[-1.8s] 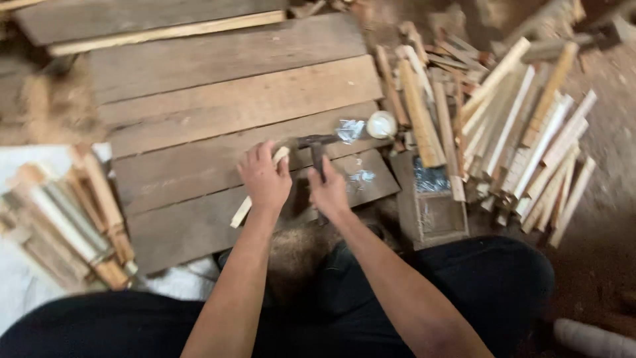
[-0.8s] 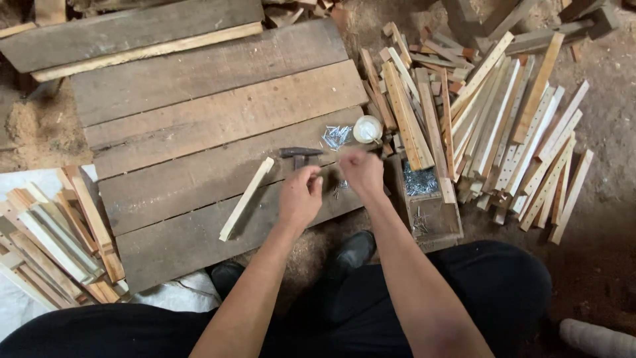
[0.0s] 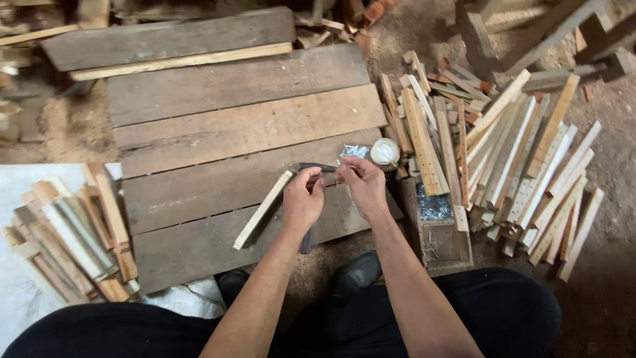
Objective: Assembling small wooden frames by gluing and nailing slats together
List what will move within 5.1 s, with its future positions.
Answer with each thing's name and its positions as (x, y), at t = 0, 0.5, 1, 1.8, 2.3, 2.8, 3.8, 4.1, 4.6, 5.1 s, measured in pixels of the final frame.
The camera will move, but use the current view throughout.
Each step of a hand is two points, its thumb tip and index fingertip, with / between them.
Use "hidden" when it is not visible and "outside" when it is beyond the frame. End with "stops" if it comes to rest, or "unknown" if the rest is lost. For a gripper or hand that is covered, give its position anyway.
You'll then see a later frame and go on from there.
dark metal hammer: (312, 194) (312, 194) (312, 194) (325, 194) (309, 186) (305, 191) (296, 192) stops
left hand: (322, 178)/(321, 169) (293, 186)/(294, 186) (277, 191)/(281, 189) (278, 186)/(279, 183) (279, 186)/(280, 185) (282, 187)/(282, 186) (283, 185)/(279, 183) (281, 190)/(275, 175) stops
right hand: (341, 169)/(342, 160) (296, 182)/(295, 178) (287, 187)/(285, 185) (318, 196)/(317, 204) (313, 206)/(313, 183) (310, 208)/(308, 187) (301, 211)/(298, 190) (300, 209)/(291, 187) (298, 210)/(294, 192) (301, 206)/(295, 181)

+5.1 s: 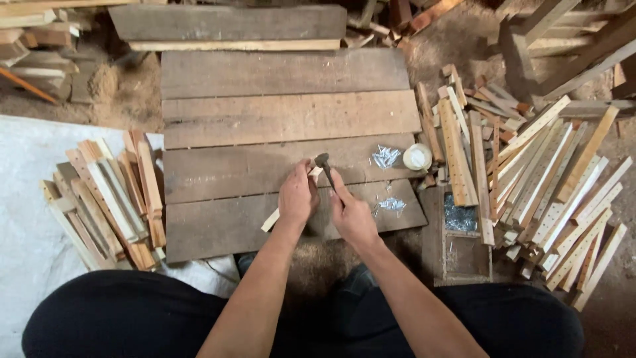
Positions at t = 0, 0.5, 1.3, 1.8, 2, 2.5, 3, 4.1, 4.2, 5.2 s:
pale wooden slat with end blocks: (292, 198) (291, 199) (304, 178) (306, 194) (299, 198) stops
dark metal hammer: (330, 178) (332, 181) (361, 191) (361, 191) (361, 191) (361, 191) (361, 191) (361, 191) (356, 192) (350, 174)
left hand: (313, 179)/(309, 162) (313, 179)/(306, 165) (291, 159)/(283, 163) (329, 195)/(331, 185) (323, 188)/(316, 177) (327, 183)/(319, 172) (375, 204)/(373, 194) (325, 179)/(329, 179) (315, 169)/(317, 171) (323, 172)/(323, 171)
right hand: (333, 196)/(331, 171) (338, 199)/(337, 172) (325, 203)/(327, 191) (340, 199)/(351, 179) (383, 191)/(387, 188) (386, 202)/(387, 202) (393, 196)/(391, 194) (339, 185)/(348, 176) (342, 196)/(359, 193) (355, 195)/(356, 175)

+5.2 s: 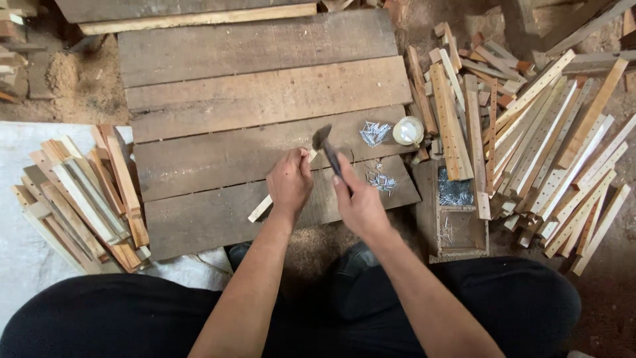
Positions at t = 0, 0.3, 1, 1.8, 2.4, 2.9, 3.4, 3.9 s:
pale wooden slat with end blocks: (283, 185) (282, 186) (282, 186) (284, 184) (273, 180) stops
left hand: (306, 157)/(306, 155) (306, 158)/(305, 155) (307, 165)/(305, 151) (309, 164)/(305, 155) (295, 155)/(292, 150) (306, 151)/(295, 139) (341, 162)/(340, 150) (332, 148)/(335, 152)
right hand: (339, 181)/(339, 158) (334, 187)/(331, 163) (333, 181)/(334, 174) (322, 186)/(328, 192) (334, 169)/(326, 191) (374, 151)/(378, 148) (370, 142)/(372, 140) (346, 155)/(341, 152)

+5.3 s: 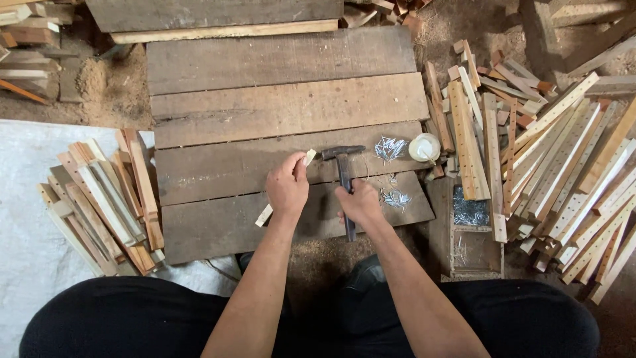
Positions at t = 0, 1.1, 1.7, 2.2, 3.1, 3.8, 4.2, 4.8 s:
pale wooden slat with end blocks: (286, 188) (286, 187) (284, 189) (284, 189) (293, 170) (379, 191) stops
dark metal hammer: (346, 184) (326, 177) (324, 172) (330, 176) (348, 185) (351, 196) stops
left hand: (304, 160)/(306, 155) (307, 163)/(307, 159) (304, 168)/(300, 153) (306, 165)/(301, 150) (297, 158)/(293, 159) (390, 171)/(387, 170) (386, 168)/(385, 173) (383, 169)/(391, 174)
right hand: (340, 194)/(342, 199) (330, 195)/(336, 204) (323, 188)/(331, 200) (329, 195)/(336, 203) (348, 187)/(339, 206) (432, 162)/(434, 172) (441, 154)/(429, 166) (436, 165)/(430, 167)

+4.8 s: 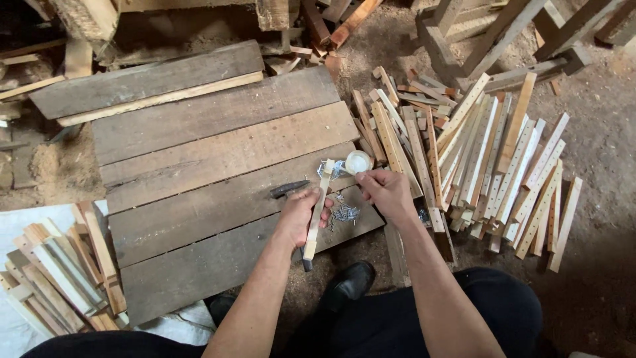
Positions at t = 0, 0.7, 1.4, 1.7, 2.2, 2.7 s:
pale wooden slat with end blocks: (319, 209) (319, 211) (310, 190) (302, 184) stops
thin glue applicator stick: (349, 172) (346, 171) (325, 211) (314, 234) stops
left hand: (319, 190)/(328, 193) (320, 190)/(327, 195) (306, 173)/(318, 178) (300, 165)/(310, 165) stops
right hand: (361, 176)/(359, 179) (360, 180)/(358, 179) (347, 216)/(344, 214) (339, 236)/(339, 234) (340, 233)/(339, 232) (335, 238)/(339, 240)

